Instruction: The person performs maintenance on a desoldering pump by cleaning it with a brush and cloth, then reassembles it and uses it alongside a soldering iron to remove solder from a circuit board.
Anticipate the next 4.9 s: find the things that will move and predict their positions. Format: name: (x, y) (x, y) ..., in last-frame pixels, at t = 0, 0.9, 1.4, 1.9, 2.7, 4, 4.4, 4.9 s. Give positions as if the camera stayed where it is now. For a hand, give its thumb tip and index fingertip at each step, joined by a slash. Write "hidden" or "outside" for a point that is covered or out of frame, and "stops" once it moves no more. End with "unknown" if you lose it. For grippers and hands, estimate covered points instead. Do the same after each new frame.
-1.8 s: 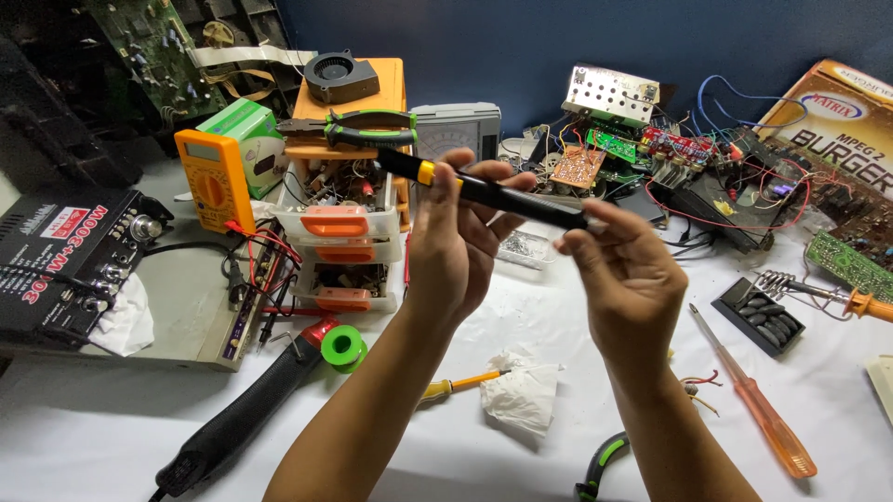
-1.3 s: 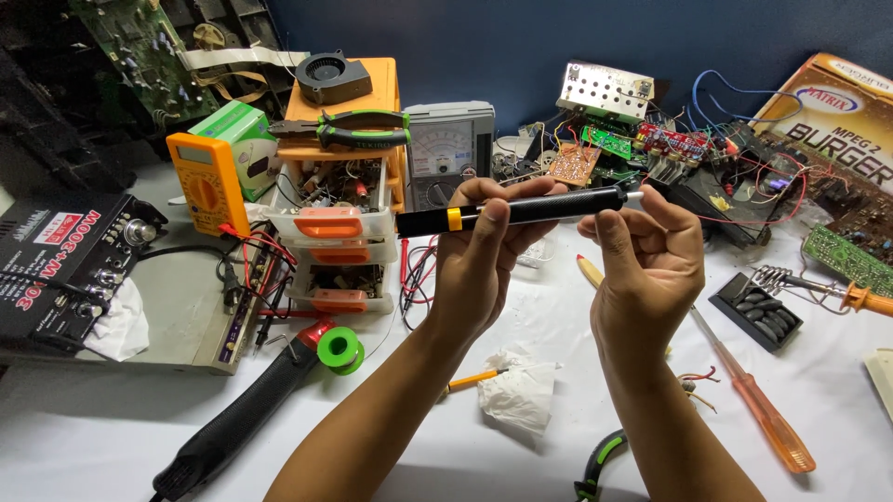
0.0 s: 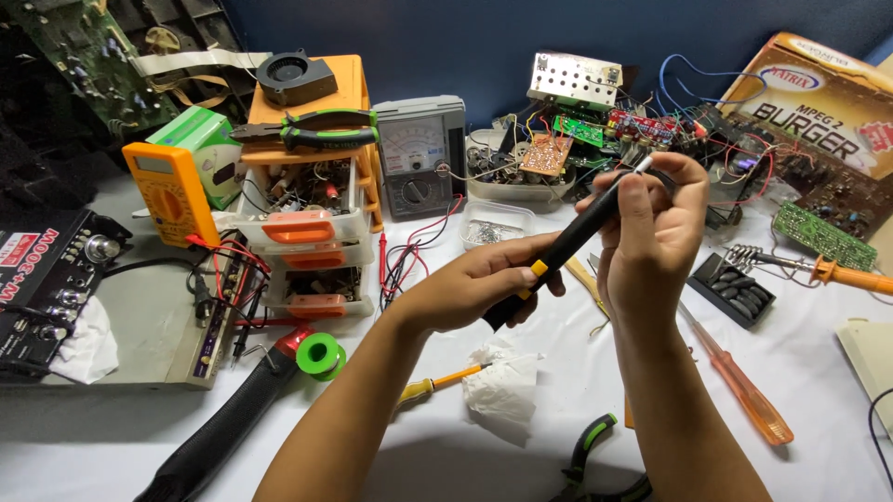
black and yellow desoldering pump: (565, 247) (585, 273) (580, 274) (535, 168) (445, 240) (382, 364) (377, 362) (393, 372)
crumpled white tissue: (501, 386) (501, 386) (501, 386) (501, 386) (501, 386) (468, 292) (504, 298) (519, 313)
small yellow screwdriver: (430, 385) (430, 385) (430, 385) (430, 385) (430, 385) (407, 332) (402, 326) (421, 337)
left hand: (534, 274)/(574, 234) (571, 295)/(603, 265) (568, 295)/(602, 264) (472, 191)/(462, 154) (470, 267)/(468, 232) (382, 390)/(379, 376) (381, 382)/(378, 368) (395, 392)/(392, 374)
right hand: (635, 180)/(653, 166) (639, 176)/(660, 171) (641, 176)/(682, 152) (591, 203)/(619, 177) (528, 374)/(514, 330) (491, 308)/(463, 304) (514, 300)/(515, 309) (548, 327)/(540, 334)

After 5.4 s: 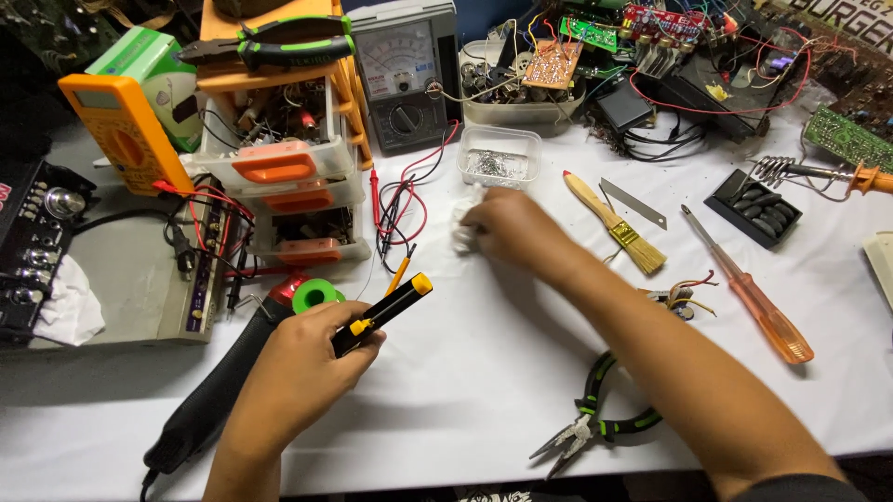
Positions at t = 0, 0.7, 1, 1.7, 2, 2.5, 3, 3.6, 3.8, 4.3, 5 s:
black and yellow desoldering pump: (371, 319) (383, 314) (387, 322) (389, 319) (391, 320) (394, 328) stops
crumpled white tissue: (466, 226) (560, 201) (518, 221) (475, 196) (435, 198) (457, 216) (467, 211) (501, 226) (501, 231) (482, 96) (482, 126)
small yellow screwdriver: (396, 278) (392, 281) (398, 286) (396, 285) (402, 284) (413, 290) (419, 290) (420, 291) (419, 290) (417, 290) (424, 289)
left hand: (379, 341)/(375, 324) (377, 338)/(379, 313) (378, 347)/(382, 321) (380, 341)/(384, 317) (382, 342)/(386, 318) (389, 352)/(399, 323) (395, 348)/(406, 326) (401, 343)/(404, 324) stops
right hand: (473, 234)/(469, 235) (595, 208)/(589, 212) (531, 224)/(535, 235) (502, 208)/(492, 213) (452, 211)/(450, 212) (474, 224)/(473, 239) (464, 238)/(466, 237) (531, 249)/(512, 260) (527, 254)/(510, 266) (513, 126)/(477, 110) (505, 115)/(496, 128)

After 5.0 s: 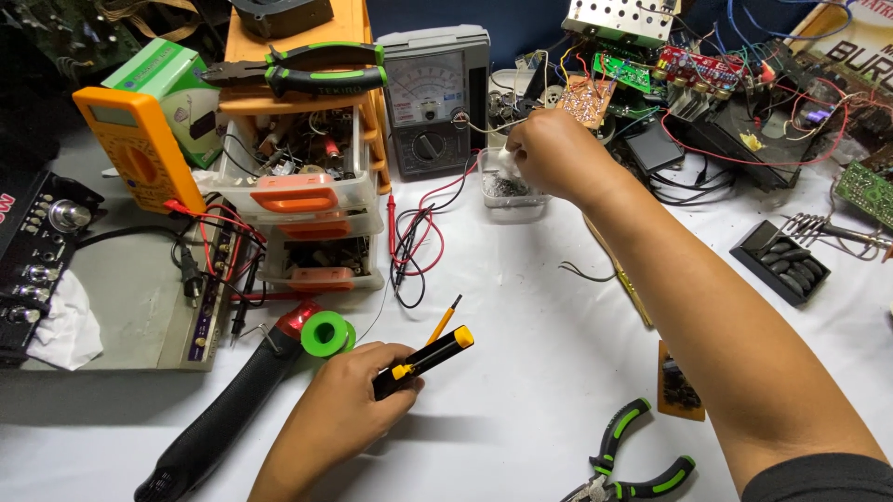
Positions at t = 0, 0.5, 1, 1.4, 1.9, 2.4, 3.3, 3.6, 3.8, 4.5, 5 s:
black and yellow desoldering pump: (412, 367) (412, 365) (413, 368) (412, 365) (433, 337) (467, 319) (484, 270) (492, 262) (491, 254) (461, 221) (449, 220)
crumpled white tissue: (508, 160) (513, 150) (521, 42) (512, 68) (542, 73) stops
small yellow screwdriver: (440, 328) (439, 326) (438, 327) (433, 323) (467, 308) (507, 301) (466, 373) (474, 356) stops
small brown circuit board: (678, 382) (678, 382) (678, 382) (678, 382) (678, 382) (692, 395) (571, 256) (548, 268) (548, 265) (539, 271) (539, 269)
left hand: (418, 386)/(418, 367) (418, 385)/(418, 365) (416, 390)/(421, 366) (412, 385)/(418, 362) (428, 360)/(427, 328) (466, 352)/(463, 321) (518, 289)/(515, 257) (537, 284)/(523, 268) (530, 271)/(518, 260) (451, 208)/(477, 194) (427, 209)/(445, 197)
right hand: (533, 151)/(523, 162) (534, 153)/(520, 159) (547, 41)/(523, 42) (525, 72)/(521, 62) (777, 287)/(761, 235) (679, 375)/(696, 346) (604, 234)/(584, 210) (573, 253)/(558, 233) (575, 239)/(554, 240) (558, 257)/(554, 225) (610, 238)/(604, 229)

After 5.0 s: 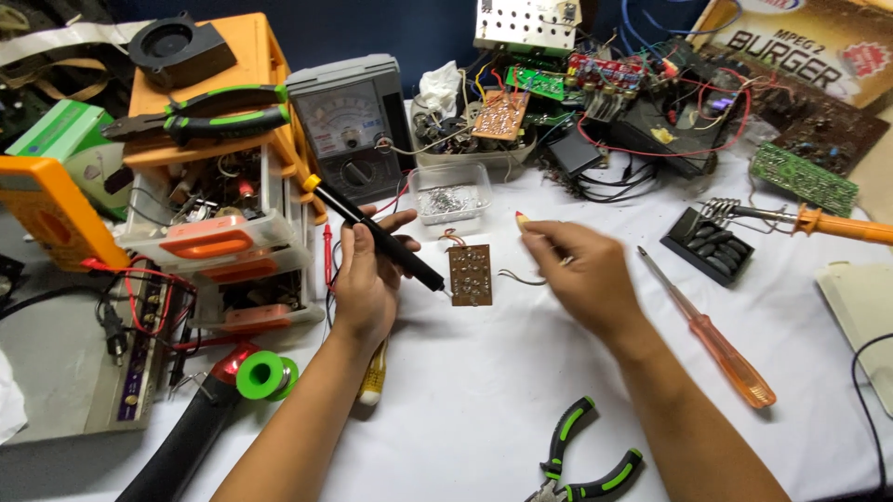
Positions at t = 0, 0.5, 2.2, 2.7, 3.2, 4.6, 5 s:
black and yellow desoldering pump: (377, 234) (363, 217) (371, 158) (370, 170) (364, 192) (377, 220) (373, 220)
orange soldering iron: (809, 220) (809, 220) hidden hidden (786, 204) (515, 194) (529, 211)
left hand: (352, 227)/(372, 212) (269, 203)/(369, 222) (367, 164)/(391, 141) (372, 178)/(393, 154) (364, 198)/(377, 176) (402, 223)/(403, 212) (398, 227)/(400, 208)
right hand: (528, 235)/(523, 226) outside unknown

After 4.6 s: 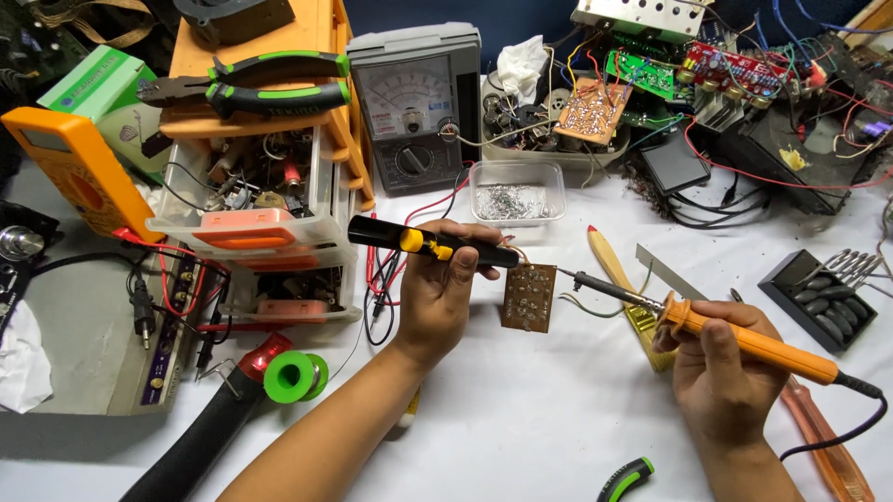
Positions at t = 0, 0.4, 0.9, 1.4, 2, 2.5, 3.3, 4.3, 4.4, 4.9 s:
black and yellow desoldering pump: (435, 244) (431, 243) (433, 245) (454, 249) (434, 244) (464, 261) (470, 258) stops
orange soldering iron: (681, 315) (683, 314) (678, 319) (656, 319) (662, 317) (661, 318) (666, 316) (671, 311) stops
left hand: (466, 253)/(466, 236) (461, 258)/(464, 230) (456, 265)/(456, 241) (488, 270)/(480, 247) (469, 261)/(461, 240) (500, 280)/(491, 257) stops
right hand: (712, 323)/(699, 308) (713, 322)/(702, 312) (706, 324)/(695, 315) (680, 322)/(673, 315) (691, 321)/(682, 318) (686, 319)/(680, 314) (691, 311)/(682, 316) (696, 296)/(683, 306) stops

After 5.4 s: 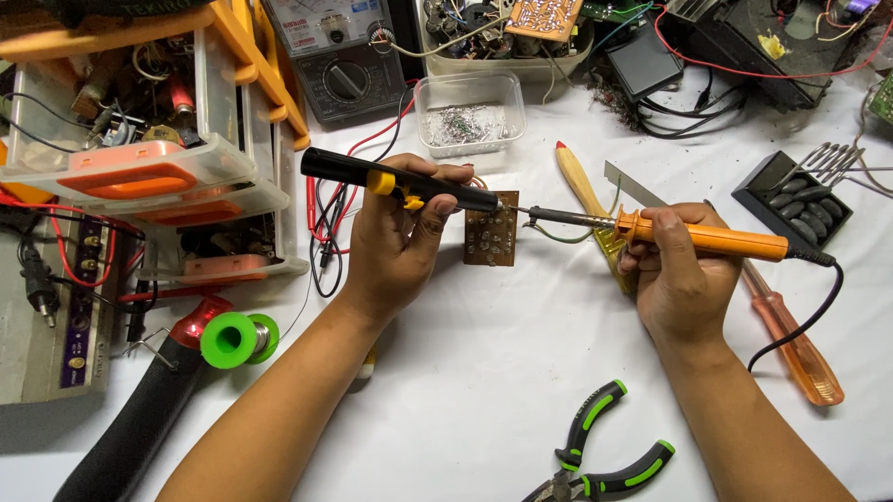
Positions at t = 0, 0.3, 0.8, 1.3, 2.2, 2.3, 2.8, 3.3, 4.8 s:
black and yellow desoldering pump: (400, 181) (402, 182) (400, 180) (406, 145) (418, 181) (414, 182) (430, 179) (438, 186) outside
orange soldering iron: (636, 227) (637, 227) (637, 227) (641, 231) (638, 232) (639, 232) (637, 233) (638, 233) (665, 237)
left hand: (444, 202)/(433, 176) (444, 201)/(433, 177) (442, 201)/(432, 176) (456, 161)/(458, 122) (449, 205)/(452, 168) (445, 208)/(448, 173) (459, 204)/(464, 170) (470, 212)/(473, 176) outside
right hand: (665, 207)/(652, 221) (664, 209)/(651, 222) (664, 208)/(653, 222) (664, 210)/(654, 224) (665, 216)/(653, 228) (665, 217)/(653, 228) (664, 217)/(652, 228) (663, 218)/(653, 228) (696, 224)/(681, 229)

